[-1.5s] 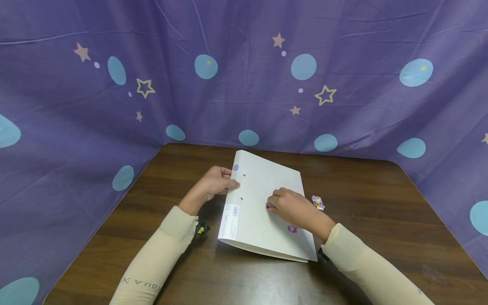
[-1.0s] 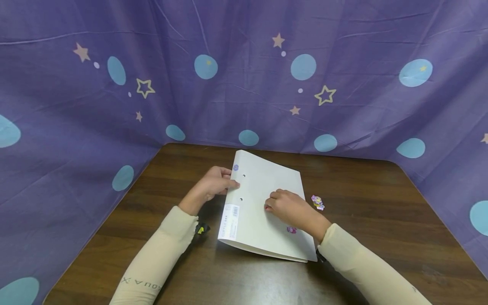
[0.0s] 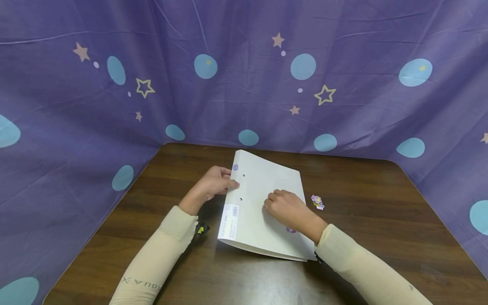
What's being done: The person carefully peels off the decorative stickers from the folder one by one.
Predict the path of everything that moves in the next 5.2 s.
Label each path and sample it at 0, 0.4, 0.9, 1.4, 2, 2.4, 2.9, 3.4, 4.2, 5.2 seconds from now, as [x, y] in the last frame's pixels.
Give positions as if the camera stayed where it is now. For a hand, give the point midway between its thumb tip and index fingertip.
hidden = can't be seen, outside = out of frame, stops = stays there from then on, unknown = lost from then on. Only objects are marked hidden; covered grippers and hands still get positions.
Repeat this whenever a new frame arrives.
tiny sticker: hidden hidden [300, 188] [314, 195] [314, 196] hidden hidden hidden hidden hidden
right hand: [265, 206] [274, 201] [296, 191] [311, 196] [313, 197] [307, 196] [289, 201] [281, 215] [279, 217] [281, 212]

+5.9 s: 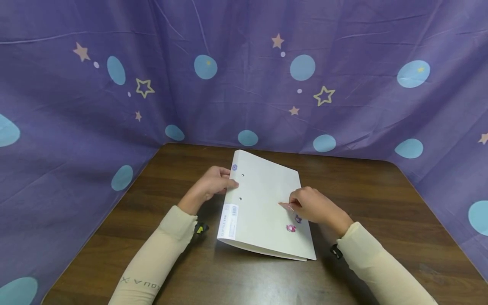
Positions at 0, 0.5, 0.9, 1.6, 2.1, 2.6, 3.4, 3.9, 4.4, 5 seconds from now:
brown bear sticker: [286, 206] [297, 196] [314, 189] [313, 192] hidden hidden [315, 193] stops
small orange-red sticker: [297, 209] [297, 209] [297, 209] [297, 209] [297, 209] [295, 209] hidden hidden hidden [307, 207]
right hand: [285, 208] [296, 199] [314, 194] [309, 199] [301, 207] [289, 212] [290, 210] [289, 210] [292, 206] [304, 205]

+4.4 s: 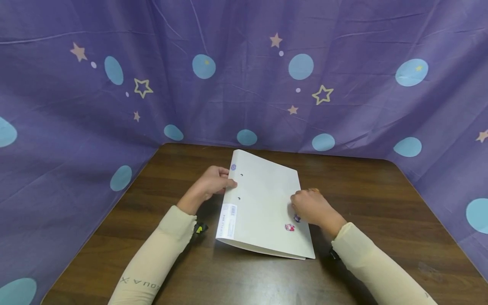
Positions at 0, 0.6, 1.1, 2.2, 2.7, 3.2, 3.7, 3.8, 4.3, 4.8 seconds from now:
dark purple character sticker: [297, 219] [297, 219] [297, 219] [297, 218] [297, 218] [301, 213] [315, 207] [316, 206] [316, 206] hidden
right hand: [291, 206] [304, 204] [299, 209] [292, 217] [295, 217] [301, 213] [312, 204] [314, 204] [314, 202] [300, 210]

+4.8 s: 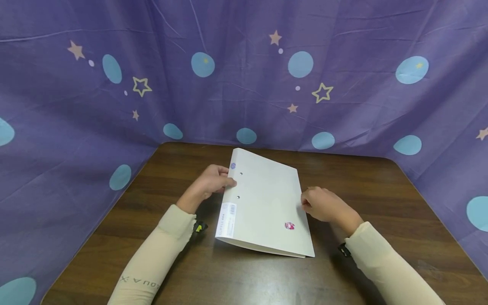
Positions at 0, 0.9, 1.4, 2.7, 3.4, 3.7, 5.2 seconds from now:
pink character sticker: [290, 225] [288, 224] hidden hidden hidden hidden [314, 195]
right hand: [300, 208] [284, 227] [283, 228] [281, 227] [281, 225] [283, 225] [312, 197]

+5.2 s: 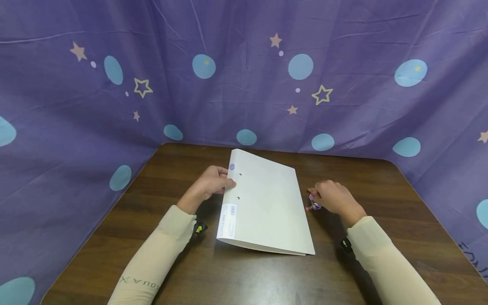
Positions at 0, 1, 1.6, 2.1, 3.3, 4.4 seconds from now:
white folder: [263, 202] [264, 201] [264, 198] [268, 197] [268, 192] [268, 192]
round lavender sticker: [232, 167] [232, 167] [232, 167] [232, 167] [232, 167] [245, 142]
left hand: [228, 180] [229, 178] [231, 171] [236, 170] [240, 160] [240, 160]
right hand: [312, 199] [297, 198] [269, 196] [262, 199] [254, 160] [244, 145]

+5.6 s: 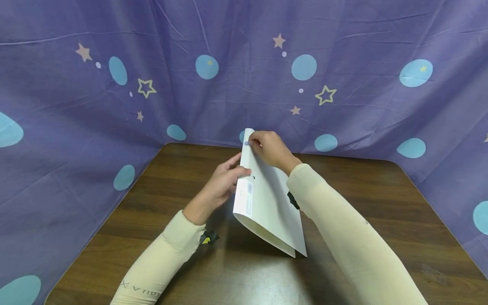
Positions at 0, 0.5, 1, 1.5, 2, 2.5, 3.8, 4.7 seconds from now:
round lavender sticker: [248, 143] [254, 142] [282, 151] [311, 171] [323, 188] hidden hidden hidden
right hand: [244, 143] [252, 140] [279, 148] [306, 169] [318, 188] [316, 194] [282, 179] [269, 171]

